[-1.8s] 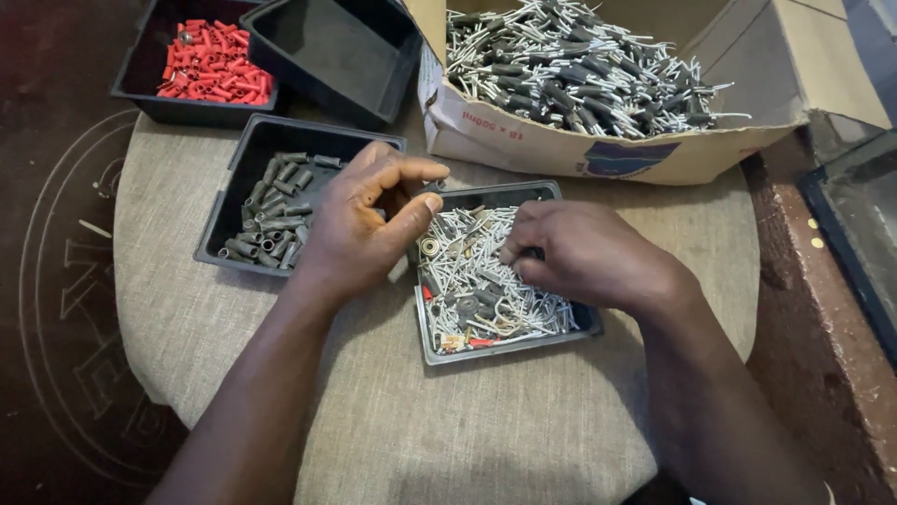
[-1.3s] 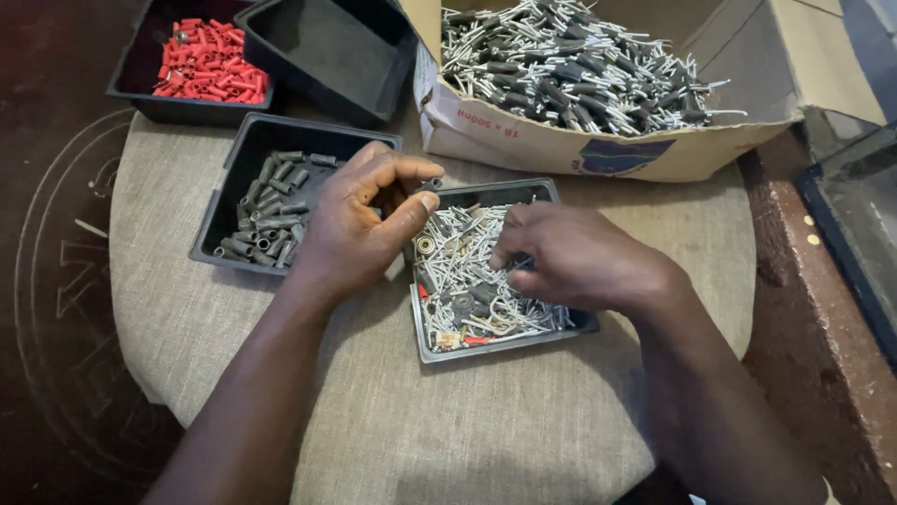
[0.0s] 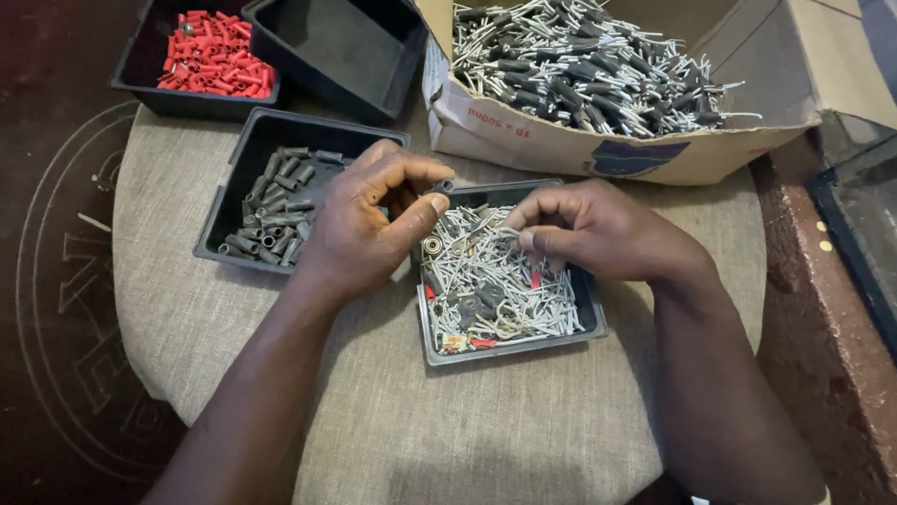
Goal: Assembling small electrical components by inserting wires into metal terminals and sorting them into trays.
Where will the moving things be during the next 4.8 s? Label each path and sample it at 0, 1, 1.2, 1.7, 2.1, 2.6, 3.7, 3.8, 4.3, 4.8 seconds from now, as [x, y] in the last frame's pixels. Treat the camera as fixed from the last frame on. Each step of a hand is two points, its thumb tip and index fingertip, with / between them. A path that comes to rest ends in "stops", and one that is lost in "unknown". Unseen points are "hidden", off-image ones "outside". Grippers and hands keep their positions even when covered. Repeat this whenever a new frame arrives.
dark grey tubular sleeve: [443, 187] [445, 187] [449, 198] [461, 207] [471, 210] [472, 209] [462, 202] stops
short white wire: [512, 231] [516, 237] [508, 208] [488, 205] [485, 209] [482, 209] [476, 203] [479, 201] [481, 200] hidden
short white wire: hidden hidden hidden hidden hidden hidden hidden [501, 224] [510, 192] [495, 194]
left hand: [436, 198]/[448, 170] [436, 197]/[449, 167] [446, 208]/[458, 176] [459, 223]/[473, 194] [465, 213]/[482, 196] [463, 207]/[477, 193] [453, 198]/[467, 183] stops
right hand: [523, 240]/[505, 236] [524, 239]/[519, 237] [526, 219]/[519, 214] [508, 212]/[497, 200] [496, 223]/[486, 206] [497, 215]/[483, 187] [502, 239]/[494, 242] [511, 236]/[507, 236] [535, 193]/[532, 174] [519, 194]/[514, 177]

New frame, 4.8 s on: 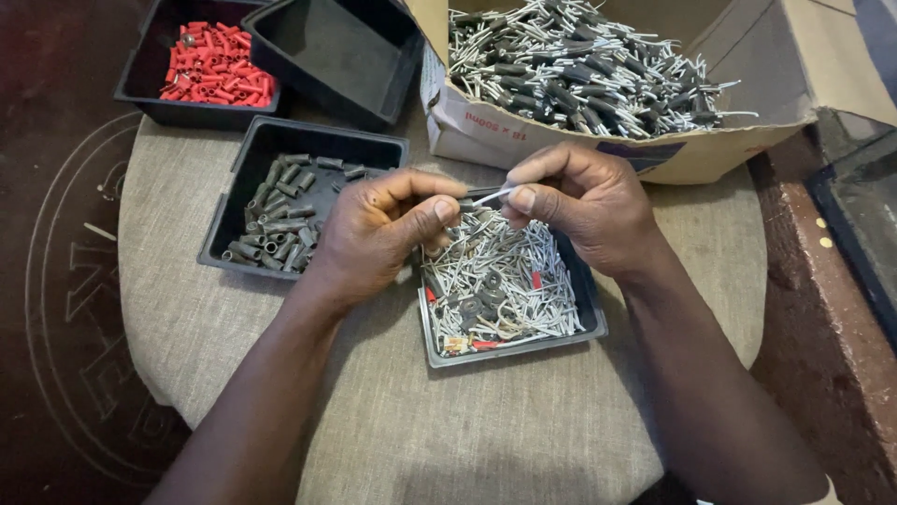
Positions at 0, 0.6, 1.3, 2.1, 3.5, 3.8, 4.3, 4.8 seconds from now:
short white wire: [492, 196] [492, 214] hidden hidden hidden hidden hidden hidden
short white wire: hidden hidden hidden hidden [501, 193] [492, 194] [490, 199] [494, 211]
left hand: [451, 206]/[462, 190] [460, 212]/[466, 192] [443, 197]/[448, 176] [448, 200]/[455, 178] [459, 207]/[463, 182] [459, 202]/[460, 179] [459, 204]/[460, 181] [468, 216]/[472, 193]
right hand: [515, 196]/[510, 179] [505, 234]/[504, 212] [521, 256]/[520, 255] [529, 270]/[528, 270] [524, 207]/[523, 199] [515, 212]/[511, 203] [514, 208]/[507, 208] [510, 196]/[508, 214]

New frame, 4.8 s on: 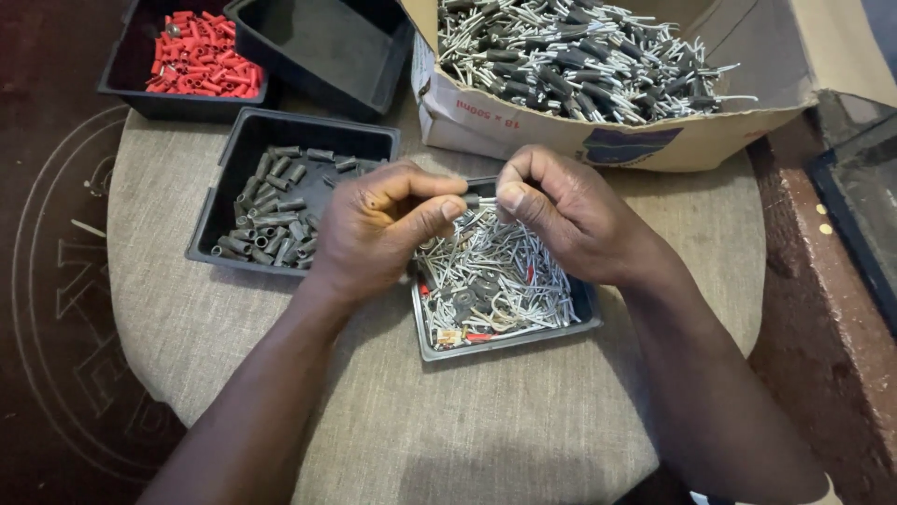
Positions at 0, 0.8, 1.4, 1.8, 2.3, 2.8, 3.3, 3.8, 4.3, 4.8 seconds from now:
dark grey tubular sleeve: [468, 201] [458, 188] [459, 188] [459, 190] [458, 188] [459, 193] [465, 201] [473, 207] [473, 209] [477, 224]
short white wire: hidden hidden hidden hidden hidden [492, 192] [490, 201] [493, 207] [492, 213] [496, 230]
left hand: [461, 206]/[465, 183] [447, 191]/[451, 167] [447, 191]/[450, 168] [447, 192]/[451, 172] [446, 193]/[449, 170] [452, 200]/[457, 173] [458, 208]/[464, 178] [465, 216]/[471, 190] [467, 216]/[473, 193] [471, 230]/[477, 208]
right hand: [504, 185]/[502, 204] [525, 234]/[523, 242] [487, 250]/[500, 253] [514, 277]/[523, 269] [508, 262]/[507, 266] [518, 204]/[513, 195] [509, 208]/[503, 205] [510, 212]/[506, 210] [506, 217]/[502, 211] [509, 237]/[503, 220]

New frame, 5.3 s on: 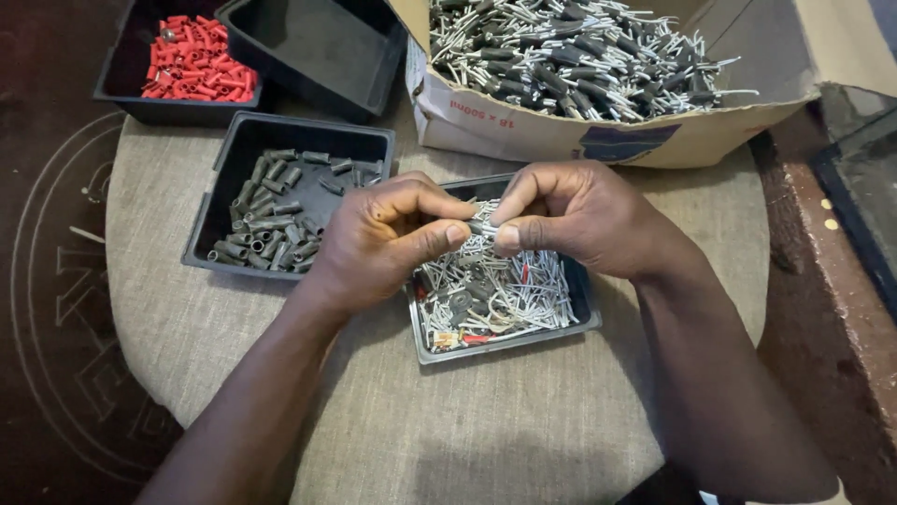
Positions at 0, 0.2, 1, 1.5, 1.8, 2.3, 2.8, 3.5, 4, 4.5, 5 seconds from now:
dark grey tubular sleeve: [474, 226] [474, 222] [470, 210] [469, 210] [473, 208] [468, 201] [542, 124] hidden hidden hidden hidden
short white wire: [489, 230] [489, 225] [483, 210] hidden hidden hidden hidden hidden hidden hidden hidden
left hand: [469, 231]/[474, 209] [466, 227]/[472, 206] [462, 214]/[466, 193] [461, 219]/[465, 198] [463, 218]/[468, 197] [453, 206]/[460, 184] [425, 185]/[420, 129] [299, 160]/[303, 137] [322, 200]/[332, 196] [326, 194]/[338, 180] [353, 205]/[342, 202]
right hand: [499, 238]/[492, 226] [498, 231]/[491, 220] [496, 209]/[483, 199] [488, 209]/[479, 204] [489, 207]/[478, 201] [488, 201]/[471, 192] [540, 142]/[531, 115] [617, 41]/[611, 40] [519, 168]/[508, 151] [512, 168]/[504, 151] [522, 183]/[508, 177]

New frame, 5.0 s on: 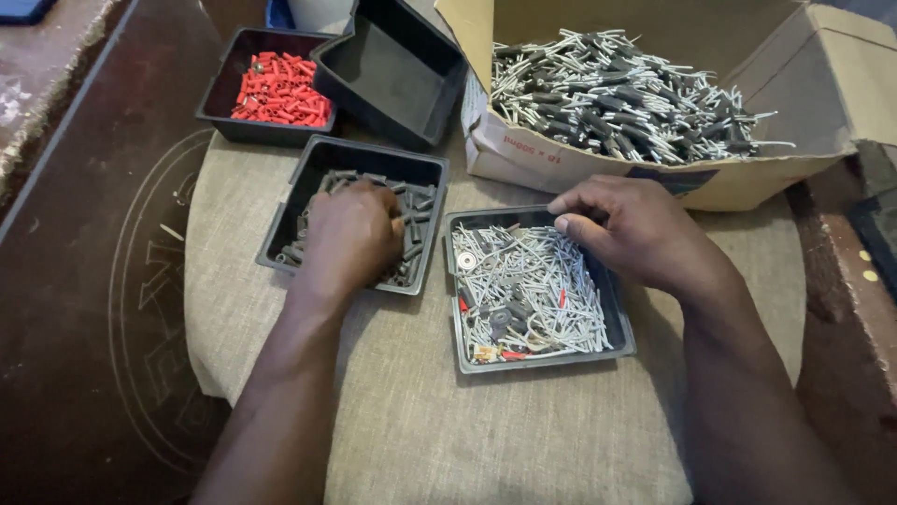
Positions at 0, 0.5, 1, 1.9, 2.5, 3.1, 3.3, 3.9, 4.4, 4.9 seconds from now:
dark grey tubular sleeve: hidden hidden [438, 184] [489, 199] [490, 193] [494, 201] [492, 201] [498, 203] [492, 200] [503, 203]
short white wire: hidden hidden hidden hidden hidden hidden hidden hidden [541, 209] [523, 205]
left hand: [405, 224]/[394, 221] [411, 213]/[412, 205] [429, 195]/[452, 166] [498, 214]/[492, 192] [489, 208]/[496, 179] [499, 211]/[505, 183] [497, 209]/[498, 185] [494, 212]/[500, 184] [489, 206]/[490, 179] [496, 205]/[498, 187]
right hand: [566, 214]/[553, 208] [560, 237]/[551, 233] [555, 265]/[541, 261] [550, 266]/[546, 263] [555, 248]/[559, 255] [557, 242]/[549, 238] [557, 251]/[551, 248] [540, 268]/[543, 268] [550, 227]/[552, 220] [537, 207]/[524, 196]

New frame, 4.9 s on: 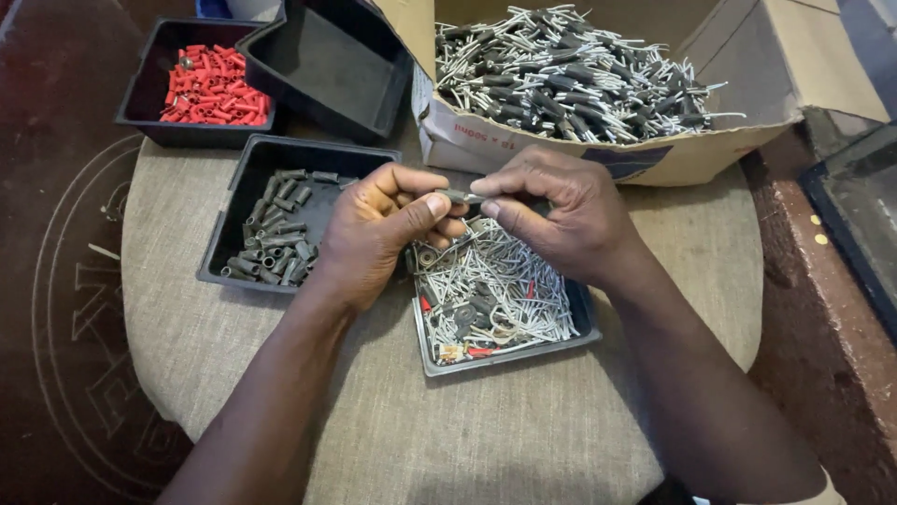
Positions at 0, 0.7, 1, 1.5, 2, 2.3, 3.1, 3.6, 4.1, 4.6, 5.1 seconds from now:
dark grey tubular sleeve: [454, 196] [455, 197] [458, 199] [449, 194] [452, 198] [453, 199] [451, 199] [455, 200] [459, 207] [465, 210] [472, 202]
short white wire: hidden hidden hidden hidden hidden hidden [502, 222] [478, 207] [479, 212] [480, 215] hidden
left hand: [446, 199]/[448, 179] [443, 196]/[447, 180] [448, 202]/[447, 184] [442, 196]/[446, 179] [446, 200]/[448, 184] [445, 200]/[447, 183] [444, 201]/[446, 183] [447, 205]/[448, 186] [453, 208]/[455, 190] [452, 208]/[462, 189] [444, 200]/[469, 187]
right hand: [488, 199]/[473, 188] [481, 206]/[469, 193] [477, 209]/[466, 198] [486, 210]/[474, 188] [479, 220]/[468, 181] [528, 189]/[517, 182] [521, 229]/[516, 226] [493, 208]/[488, 205] [489, 212]/[489, 212] [482, 215]/[477, 208] [491, 199]/[481, 191]

